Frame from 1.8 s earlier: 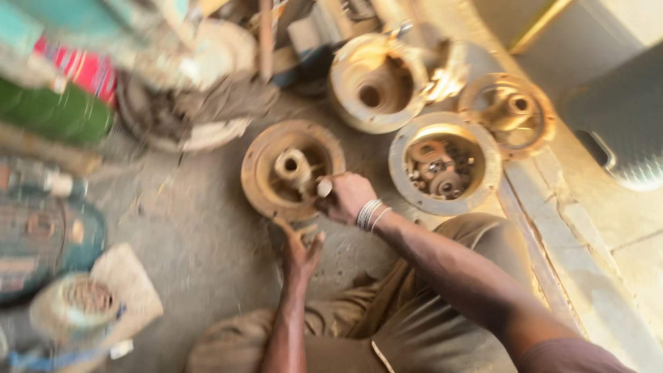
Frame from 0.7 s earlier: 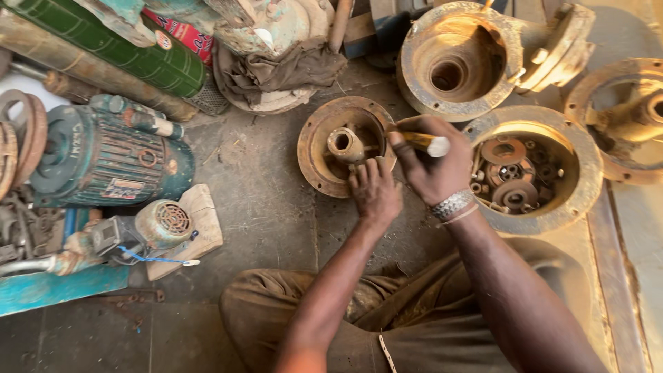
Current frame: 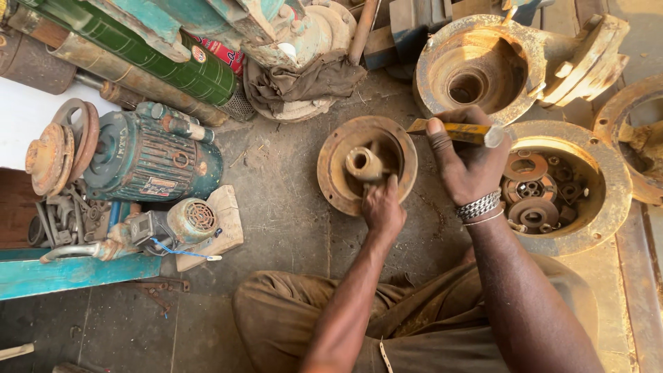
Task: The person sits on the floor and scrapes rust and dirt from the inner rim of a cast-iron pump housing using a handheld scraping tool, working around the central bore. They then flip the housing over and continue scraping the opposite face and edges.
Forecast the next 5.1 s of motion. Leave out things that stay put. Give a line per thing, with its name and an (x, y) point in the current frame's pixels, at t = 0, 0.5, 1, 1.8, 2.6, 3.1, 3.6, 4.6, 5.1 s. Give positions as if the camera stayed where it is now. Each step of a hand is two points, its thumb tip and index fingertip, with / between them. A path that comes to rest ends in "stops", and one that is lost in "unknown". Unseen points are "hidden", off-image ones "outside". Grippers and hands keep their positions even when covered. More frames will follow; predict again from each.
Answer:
rusty round flanged pump housing: (367, 166) (386, 190) (333, 173) (334, 167) (314, 176) (295, 194) (274, 189) (288, 191) (290, 190)
yellow steel chisel: (456, 131) (455, 122) (451, 132) (431, 151) (403, 164) (377, 176) (349, 182) stops
left hand: (398, 205)/(392, 174) (423, 228)/(411, 200) (319, 152)/(322, 153) (308, 148)/(314, 144) (278, 166)/(268, 156) (265, 197)/(265, 194) (255, 202)/(266, 194) (292, 204)/(267, 204) (302, 211)/(279, 215)
right hand: (429, 121)/(439, 124) (433, 113)/(443, 116) (426, 121)/(439, 124) (408, 150)/(422, 145) (385, 165)/(402, 160) (359, 177)/(371, 169) (334, 183)/(342, 176) (336, 187)/(346, 178) (338, 183)/(344, 172)

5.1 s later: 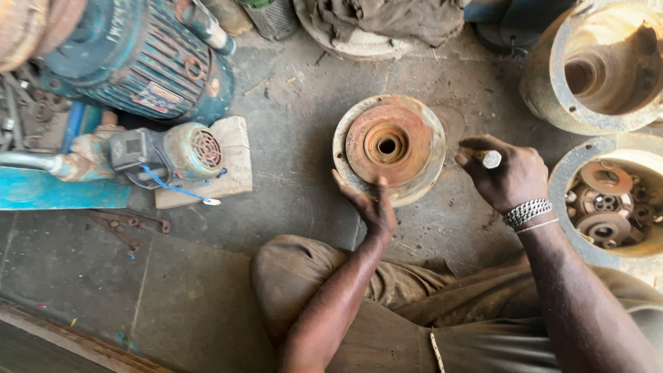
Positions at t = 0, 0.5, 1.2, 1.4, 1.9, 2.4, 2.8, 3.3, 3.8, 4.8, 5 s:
rusty round flanged pump housing: (388, 150) (389, 158) (402, 138) (403, 134) (398, 124) (403, 127) (404, 126) (403, 124) (408, 125) (425, 136) (425, 136)
yellow steel chisel: (478, 156) (492, 164) (519, 139) (491, 151) (468, 148) (474, 151) (473, 153) (471, 153) (475, 154) (510, 152) (502, 154)
left hand: (380, 178)/(334, 173) (428, 203)/(375, 194) (487, 226)/(464, 197) (409, 144)/(406, 130) (412, 142)/(410, 136) (408, 147)/(409, 137) (417, 143)/(413, 131) (404, 122)/(400, 128) (409, 130)/(402, 116) (343, 121)/(329, 119) (397, 123)/(399, 120)
right hand: (458, 157)/(465, 145) (470, 162)/(476, 152) (496, 134)/(504, 127) (473, 149)/(480, 138) (449, 148)/(453, 134) (455, 150)/(459, 136) (454, 153)/(459, 139) (453, 154)/(457, 139) (456, 154)/(460, 140) (493, 151)/(497, 136) (485, 154)/(490, 140)

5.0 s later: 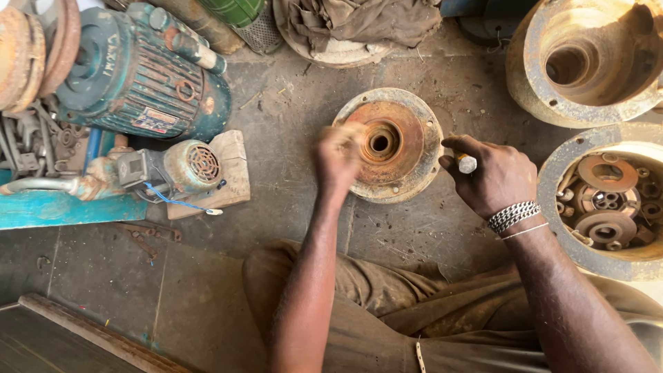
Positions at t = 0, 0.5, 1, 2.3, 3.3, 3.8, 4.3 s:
rusty round flanged pump housing: (385, 145) (386, 144) (393, 146) (398, 146) (397, 147) (413, 150) (405, 152)
yellow steel chisel: (458, 160) (460, 159) (468, 160) (534, 134) (567, 133) (573, 134) (574, 130)
left hand: (360, 132)/(363, 129) (388, 154)/(383, 142) (377, 135)/(376, 146) (399, 130)/(392, 137) (370, 158)/(366, 145) (421, 179)/(386, 154) (415, 170)/(381, 163)
right hand: (439, 160)/(446, 145) (441, 161)/(447, 143) (449, 161)/(457, 146) (510, 134)/(519, 120) (545, 130)/(556, 113) (552, 132)/(562, 117) (555, 127)/(560, 116)

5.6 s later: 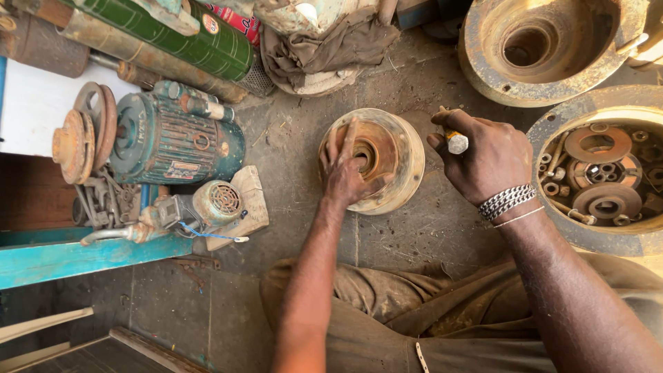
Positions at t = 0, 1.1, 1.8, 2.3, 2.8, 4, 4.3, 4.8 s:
rusty round flanged pump housing: (371, 161) (349, 164) stops
yellow steel chisel: (451, 134) (390, 156) (377, 139) (377, 146) (368, 148) (380, 138) (386, 135) (384, 142)
left hand: (385, 177)/(361, 165) (348, 143)/(322, 123) (352, 148)/(322, 123) (350, 146)/(323, 124) stops
right hand: (429, 137)/(437, 122) (387, 148)/(387, 148) (368, 136)/(370, 134) (370, 139)/(372, 138) (366, 143)/(365, 141) (373, 135)/(377, 133) (374, 132)/(378, 128) (377, 135)/(382, 139)

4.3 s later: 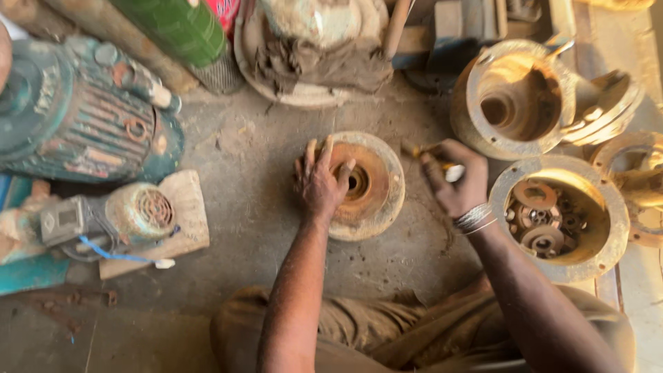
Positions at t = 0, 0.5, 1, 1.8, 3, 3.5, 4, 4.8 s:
rusty round flanged pump housing: (351, 185) (350, 187) (347, 186) (346, 187) (348, 187) (346, 188) (356, 175) (366, 159)
yellow steel chisel: (432, 162) (422, 168) (415, 169) (408, 175) (424, 169) (409, 176) (447, 160) (458, 146)
left hand: (356, 162)/(329, 136) (354, 165)/(327, 138) (352, 163)/(325, 138) (351, 164)/(323, 138) (351, 162)/(327, 137) (359, 174)/(338, 144) (346, 152)/(316, 142) (367, 146)/(337, 125)
right hand: (422, 156)/(421, 154) (418, 160)/(418, 165) (420, 156)/(422, 163) (409, 162)/(416, 169) (416, 161)/(423, 165) (405, 175)/(408, 172) (443, 150)/(445, 156) (456, 139)/(457, 145)

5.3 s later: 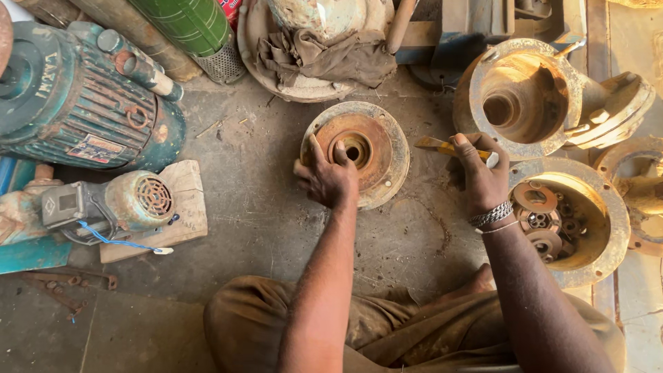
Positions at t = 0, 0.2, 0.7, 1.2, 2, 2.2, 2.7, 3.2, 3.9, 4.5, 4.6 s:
yellow steel chisel: (455, 150) (451, 160) (448, 156) (434, 157) (438, 151) (431, 162) (419, 161) (426, 166) (435, 156) (433, 160) (415, 168)
left hand: (343, 147)/(308, 138) (347, 141)/(318, 120) (363, 150)/(332, 122) (357, 151)/(326, 128) (356, 149)/(330, 123) (361, 150)/(345, 119) stops
right hand: (461, 138)/(455, 148) (457, 143)/(447, 155) (447, 145)/(444, 153) (422, 160)/(421, 159) (434, 149)/(432, 153) (427, 157)/(427, 160) (425, 157)/(428, 158) (422, 156)/(422, 158) (426, 148)/(425, 151) (424, 158)/(422, 158) (416, 161)/(415, 160)

